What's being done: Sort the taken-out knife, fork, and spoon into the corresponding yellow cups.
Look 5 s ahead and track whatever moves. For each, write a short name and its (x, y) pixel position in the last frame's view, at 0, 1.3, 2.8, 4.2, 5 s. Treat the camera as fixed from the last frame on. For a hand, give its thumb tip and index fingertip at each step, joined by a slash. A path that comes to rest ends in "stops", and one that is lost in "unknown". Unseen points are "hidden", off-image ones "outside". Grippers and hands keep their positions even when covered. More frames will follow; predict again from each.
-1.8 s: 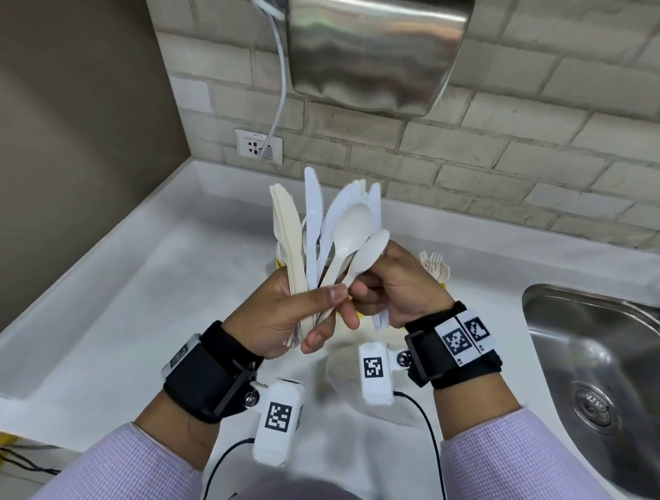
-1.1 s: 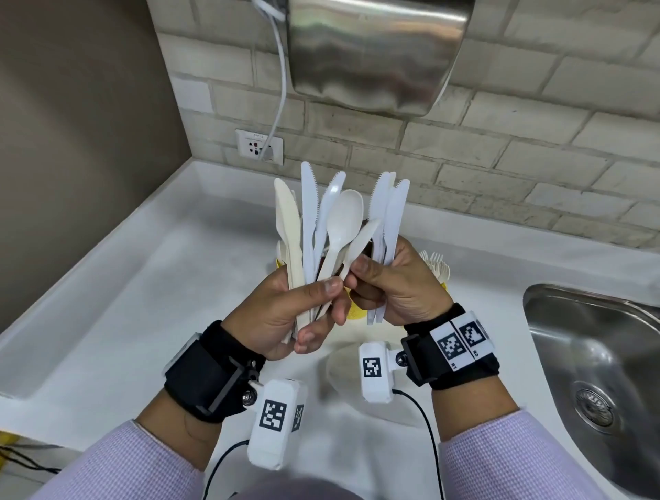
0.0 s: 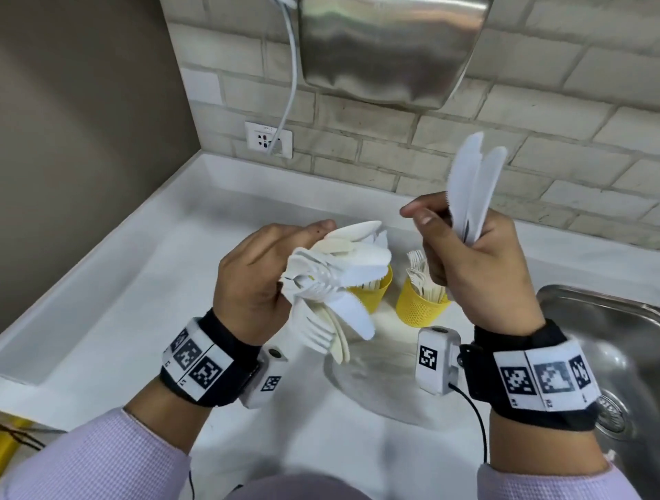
bunch of white plastic knives: (470, 206) (406, 201) (425, 178) (493, 232) (475, 211)
bunch of white plastic spoons: (330, 268) (307, 255) (340, 266) (342, 273) (337, 272)
left hand: (324, 238)/(342, 243) (312, 270)/(322, 270) (351, 288)/(366, 298) (347, 282)/(353, 253) (351, 285)/(366, 296)
right hand: (424, 212)/(412, 218) (350, 231)/(352, 220) (380, 196)/(387, 188) (484, 212)/(468, 213) (425, 191)/(409, 258)

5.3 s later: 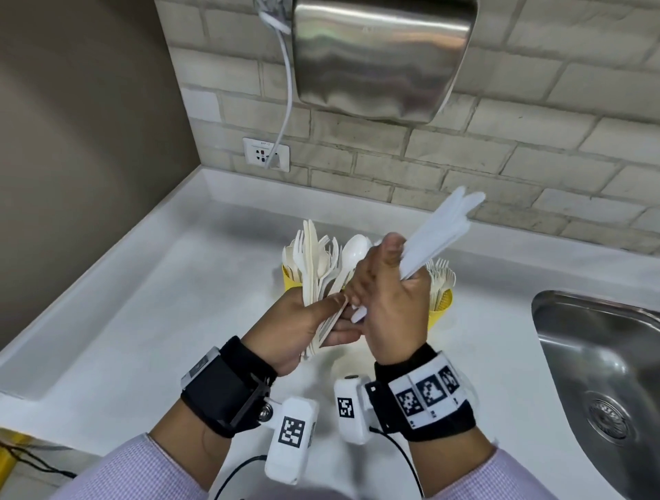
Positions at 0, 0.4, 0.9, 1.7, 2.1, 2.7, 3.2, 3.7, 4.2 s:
bunch of white plastic knives: (425, 244) (473, 181) (396, 209) (417, 198) (473, 237) (381, 207) (438, 189) (460, 179) (511, 225)
bunch of white plastic spoons: (330, 280) (340, 275) (335, 278) (342, 278) (346, 276) (334, 277) (340, 274) (339, 278) (345, 278)
left hand: (344, 297)/(359, 304) (346, 288)/(358, 314) (346, 292)/(352, 302) (353, 302)/(350, 321) (347, 296)/(347, 320) (347, 295)/(346, 313) (350, 296)/(347, 314) (347, 295)/(344, 324) (344, 281)/(359, 300)
right hand: (393, 228)/(380, 280) (409, 197)/(407, 201) (350, 242)/(362, 243) (387, 217)/(383, 239) (460, 211)/(453, 213) (341, 237)/(345, 232) (370, 210)/(381, 225) (405, 198)/(414, 218) (488, 199)/(477, 210)

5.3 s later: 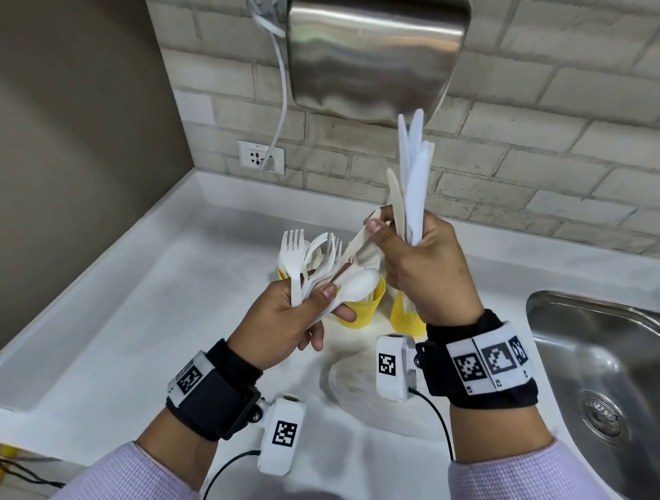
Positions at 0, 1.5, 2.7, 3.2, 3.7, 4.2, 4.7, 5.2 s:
bunch of white plastic knives: (414, 196) (407, 241) (362, 289) (447, 260) (431, 253) (385, 244) hidden hidden
bunch of white plastic spoons: (332, 289) (322, 274) (354, 222) (334, 281) (321, 268) (328, 265) stops
left hand: (329, 284)/(345, 287) (340, 266)/(334, 292) (366, 252)/(361, 265) (352, 271)/(344, 303) (341, 275)/(340, 300) (351, 285)/(338, 305) stops
right hand: (374, 222)/(375, 228) (357, 240)/(361, 264) (345, 296)/(366, 325) (401, 237)/(394, 281) (403, 242)/(403, 276) (367, 233)/(359, 252) (354, 244)/(356, 237) (337, 254)/(357, 226)

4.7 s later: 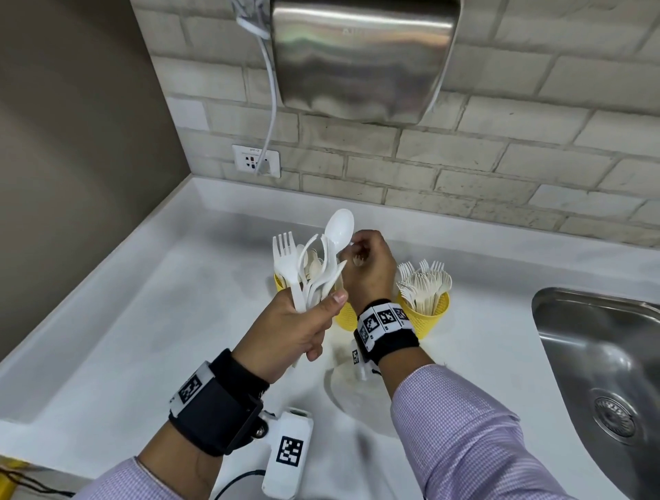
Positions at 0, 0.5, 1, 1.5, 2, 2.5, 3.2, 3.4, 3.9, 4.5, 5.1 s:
bunch of white plastic spoons: (318, 272) (317, 270) (313, 271) (306, 275) (304, 284) (312, 283) (316, 280) (316, 285) (309, 280) (312, 286) (320, 293)
bunch of white plastic forks: hidden hidden hidden hidden hidden hidden (440, 195) (366, 232) (358, 227) (348, 221) (315, 244)
left hand: (342, 292)/(326, 312) (338, 290)/(330, 310) (334, 287)/(331, 303) (327, 295)/(322, 319) (336, 302)/(330, 307) (340, 301)/(344, 301) (333, 288)/(324, 329) (338, 288)/(331, 334) (334, 279)/(336, 311) (335, 282)/(306, 336) (347, 294)/(316, 341)
right hand: (349, 247)/(351, 241) (332, 258)/(353, 228) (375, 247)/(366, 233) (365, 251)/(358, 246) (319, 267)/(321, 242) (348, 239)/(347, 245) (420, 185)/(421, 184) (354, 234)/(352, 235) (349, 246)/(336, 271) (350, 215)/(337, 221) (314, 246)/(325, 267)

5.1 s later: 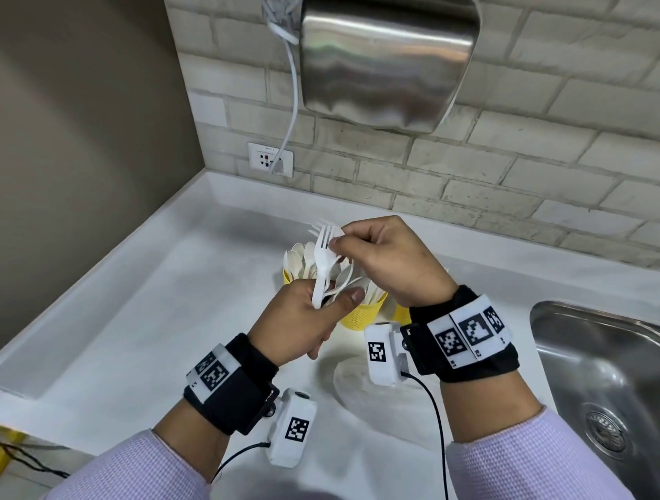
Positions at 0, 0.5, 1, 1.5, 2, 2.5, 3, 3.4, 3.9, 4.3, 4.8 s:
bunch of white plastic spoons: (334, 286) (341, 289) (347, 293) (340, 291) (327, 281) (330, 287) (336, 292) (344, 295) (344, 299) (326, 276) (323, 278)
bunch of white plastic forks: (332, 239) (366, 212) (401, 223) (396, 236) (405, 229) (350, 239) (373, 229) (354, 229) (387, 217) (430, 195) (362, 245)
left hand: (359, 289)/(328, 330) (362, 296)/(341, 323) (364, 302)/(355, 327) (359, 298)/(351, 320) (351, 287)/(329, 317) (349, 278)/(326, 321) (359, 290)/(332, 327) (366, 296)/(334, 330) (365, 302)/(334, 332) (344, 281)/(334, 307) (339, 278)/(338, 273)
right hand: (331, 241)/(339, 262) (368, 193)/(355, 201) (411, 192)/(397, 198) (400, 215)/(386, 206) (392, 216)/(395, 220) (335, 239)/(327, 253) (341, 231)/(333, 238) (353, 221)/(324, 235) (400, 182)/(381, 209) (394, 192)/(410, 217) (338, 256)/(341, 257)

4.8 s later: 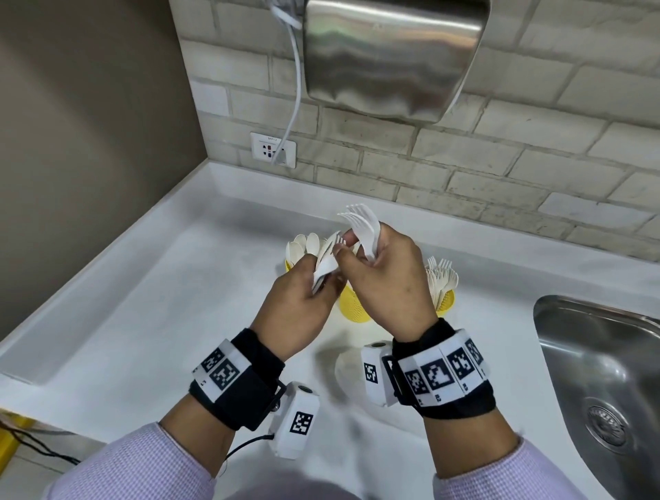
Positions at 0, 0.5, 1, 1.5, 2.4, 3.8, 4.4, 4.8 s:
bunch of white plastic spoons: (325, 268) (322, 252) (335, 245) (328, 246) (326, 259) (307, 237) hidden hidden
bunch of white plastic forks: (365, 235) (428, 214) (376, 235) (433, 212) (372, 249) (410, 265) (412, 268) (418, 267)
left hand: (341, 269)/(340, 263) (346, 262)/(338, 276) (340, 258)/(356, 273) (328, 247)/(337, 288) (315, 239)/(343, 287) (306, 227)/(307, 224) (324, 237)/(316, 202) (332, 251)/(321, 220)
right hand: (340, 247)/(343, 248) (397, 213)/(402, 218) (366, 217)/(353, 235) (415, 202)/(403, 226) (342, 238)/(340, 253) (404, 257)/(393, 256) (404, 259)/(394, 261) (411, 255)/(398, 262)

